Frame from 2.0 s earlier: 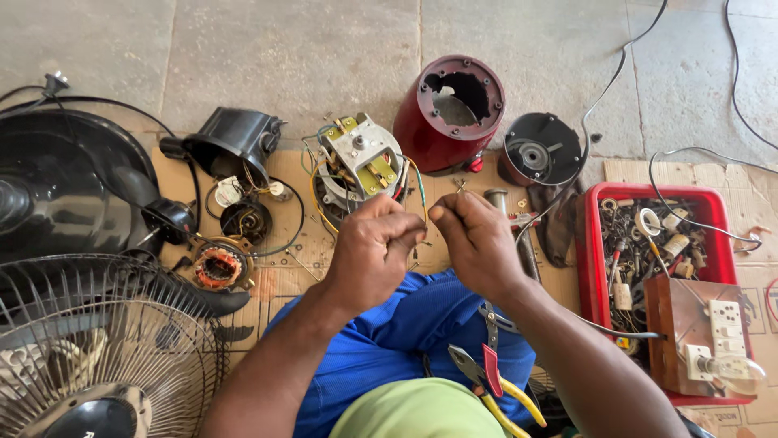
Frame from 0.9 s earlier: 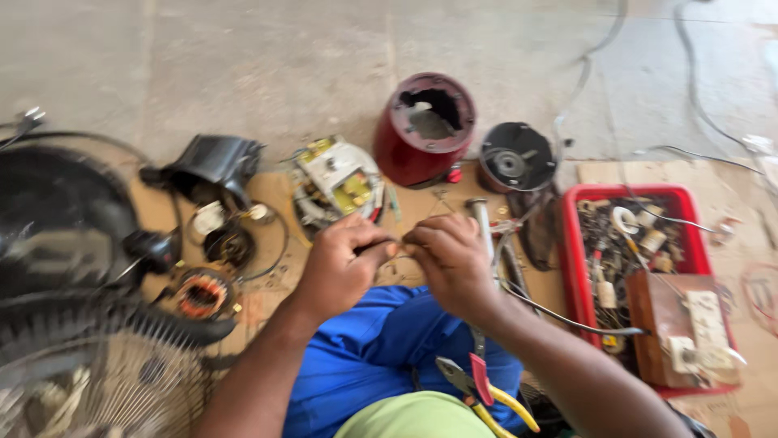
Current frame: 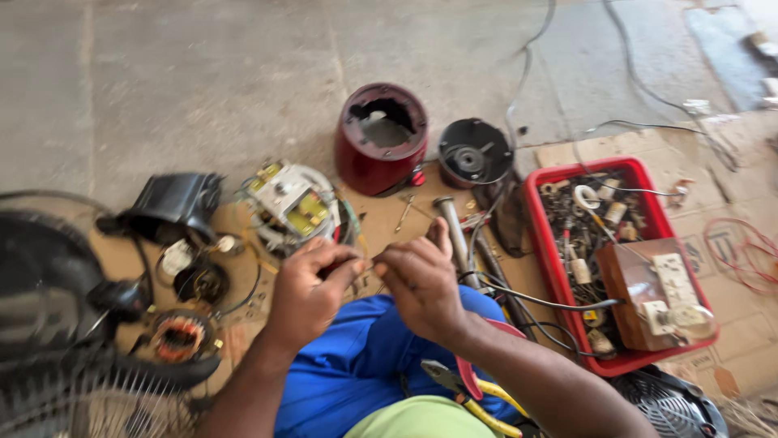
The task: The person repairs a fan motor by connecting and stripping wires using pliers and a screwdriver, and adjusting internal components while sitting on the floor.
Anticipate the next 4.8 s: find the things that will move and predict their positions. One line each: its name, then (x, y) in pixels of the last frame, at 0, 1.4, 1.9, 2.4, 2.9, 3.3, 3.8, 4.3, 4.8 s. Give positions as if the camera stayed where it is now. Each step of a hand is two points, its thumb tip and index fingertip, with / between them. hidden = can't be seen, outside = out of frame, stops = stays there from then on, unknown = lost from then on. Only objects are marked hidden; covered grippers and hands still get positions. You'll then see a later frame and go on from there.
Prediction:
left hand: (356, 263)/(359, 259) (311, 230)/(306, 230) (312, 224)/(306, 219) (313, 225)/(306, 217) (318, 222)/(306, 217) (321, 224)/(303, 208) (326, 229)/(307, 215) (319, 222)/(304, 211) (321, 223)/(299, 202)
right hand: (380, 268)/(381, 263) (335, 201)/(343, 197) (328, 196)/(338, 194) (314, 199)/(320, 195) (329, 199)/(333, 197) (325, 195)/(330, 190) (346, 205)/(350, 203) (335, 202)/(335, 190) (339, 210)/(334, 205)

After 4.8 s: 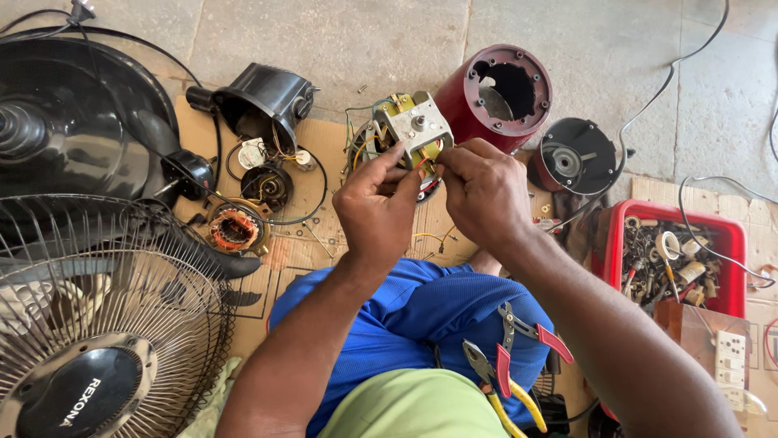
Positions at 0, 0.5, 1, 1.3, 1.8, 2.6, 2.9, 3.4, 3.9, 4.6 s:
left hand: (417, 172)/(404, 143) (420, 167)/(408, 137) (408, 156)/(415, 133) (394, 171)/(398, 153) (414, 171)/(399, 147) (412, 162)/(405, 153) (408, 163)/(401, 158) (409, 171)/(402, 161) (413, 166)/(403, 150) (404, 166)/(401, 151)
right hand: (443, 166)/(439, 159) (431, 168)/(431, 158) (433, 173)/(428, 154) (421, 173)/(423, 156) (431, 176)/(420, 156) (426, 170)/(413, 167) (421, 173)/(412, 163) (417, 179)/(415, 165) (432, 184)/(427, 170) (441, 181)/(437, 172)

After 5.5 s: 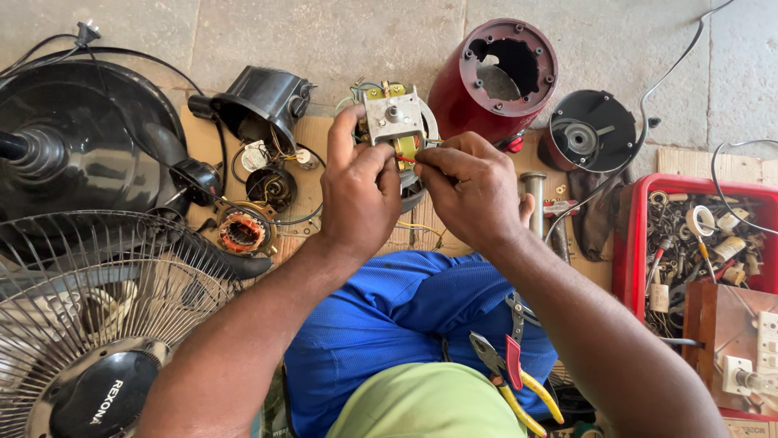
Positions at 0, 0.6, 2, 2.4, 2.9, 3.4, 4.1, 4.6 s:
red motor wire: (406, 158) (398, 152) hidden hidden (388, 161) (396, 158) stops
left hand: (388, 159)/(392, 153) (392, 157)/(392, 144) (392, 156)/(388, 158) (394, 162)/(390, 157) (382, 172)/(382, 173) (388, 162)/(377, 167) (389, 164)/(385, 163) (389, 161)/(385, 167)
right hand: (421, 168)/(420, 152) (412, 148)/(410, 137) (396, 199)/(395, 189) (388, 202)/(378, 195) (380, 210)/(381, 175) (429, 155)/(435, 139) (417, 150)/(422, 115) (415, 153)/(412, 96)

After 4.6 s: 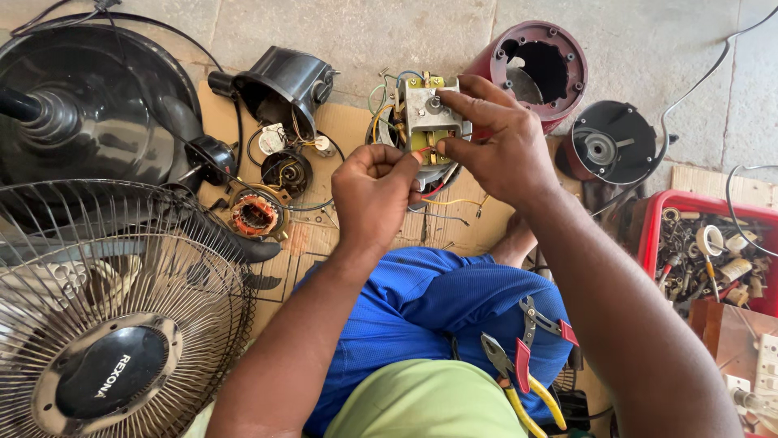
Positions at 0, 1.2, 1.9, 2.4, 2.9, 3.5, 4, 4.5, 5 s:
red motor wire: (425, 150) hidden (406, 170) hidden hidden (421, 208) (437, 191) (420, 158) (422, 158)
left hand: (414, 155)/(409, 161) (420, 142)/(409, 151) (420, 155)/(417, 160) (413, 163)/(410, 160) (412, 153)/(408, 157) (408, 156)/(405, 177) (418, 156)/(424, 180) (416, 159)/(416, 170) (418, 164)/(419, 167)
right hand: (442, 150)/(445, 91) (434, 146)/(435, 90) (444, 149)/(440, 97) (443, 157)/(436, 101) (440, 156)/(432, 102) stops

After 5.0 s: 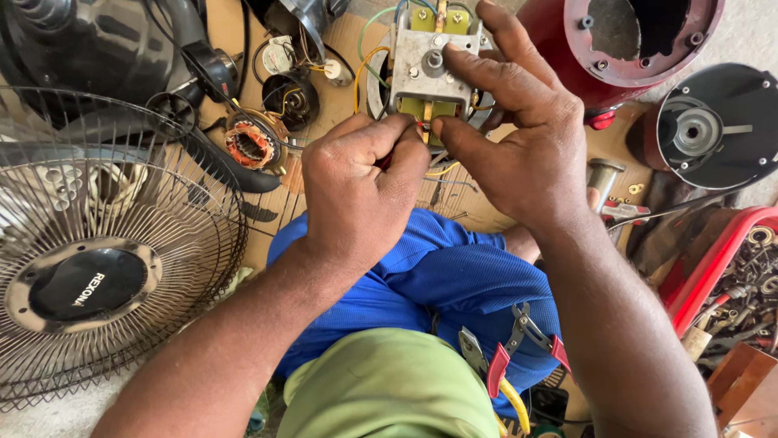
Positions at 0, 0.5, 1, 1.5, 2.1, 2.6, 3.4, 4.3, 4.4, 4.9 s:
electric motor with metal bracket: (432, 80) (427, 87) (425, 86) (438, 86) (448, 80) (453, 79) (455, 77) (429, 92) stops
red motor wire: (421, 125) (430, 120) (421, 127) (403, 125) (381, 130) (411, 129) (418, 126) (380, 150) stops
left hand: (412, 132)/(414, 136) (406, 138)/(412, 126) (399, 137)/(397, 122) (406, 128)/(406, 117) (410, 127)/(405, 122) (420, 132)/(417, 113) (427, 128)/(421, 108) outside outside (536, 388)/(543, 378)
right hand: (442, 128)/(450, 52) (440, 138)/(448, 66) (437, 135)/(444, 63) (437, 130)/(460, 60) (451, 115)/outside (467, 166)/(475, 111) (443, 142)/(453, 111) (344, 269)/(355, 264) (326, 257)/(338, 257) (300, 236)/(329, 253)

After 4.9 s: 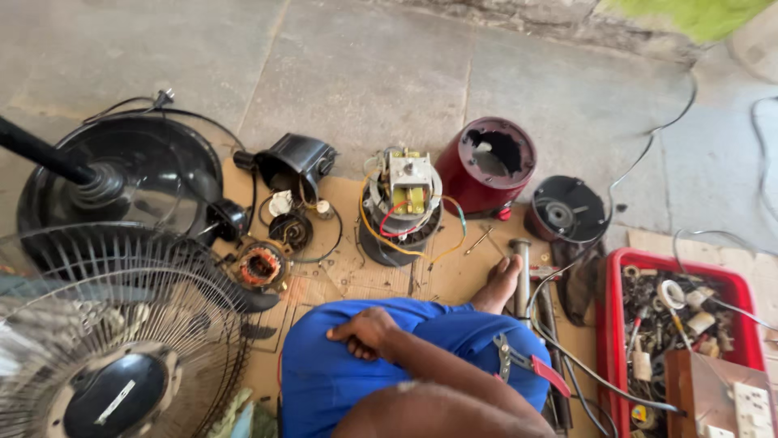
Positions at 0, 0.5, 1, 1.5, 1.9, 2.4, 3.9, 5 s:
red-handled wire stripper: (515, 363) (515, 363) (515, 363) (515, 363) (515, 363) (505, 376) (568, 378) (527, 386)
left hand: (531, 374)/(532, 365) (442, 308)/(444, 300) (523, 345)/(525, 336) outside (627, 402)/(631, 395) (388, 206)/(398, 154) (405, 200)/(385, 155) (406, 216)/(388, 168)
right hand: (308, 331)/(334, 344) (312, 325)/(336, 336) (314, 327)/(333, 331) (319, 330)/(337, 336) (317, 334)/(330, 343) (513, 352)/(526, 345) (581, 415)/(588, 400) (496, 402)/(524, 375)

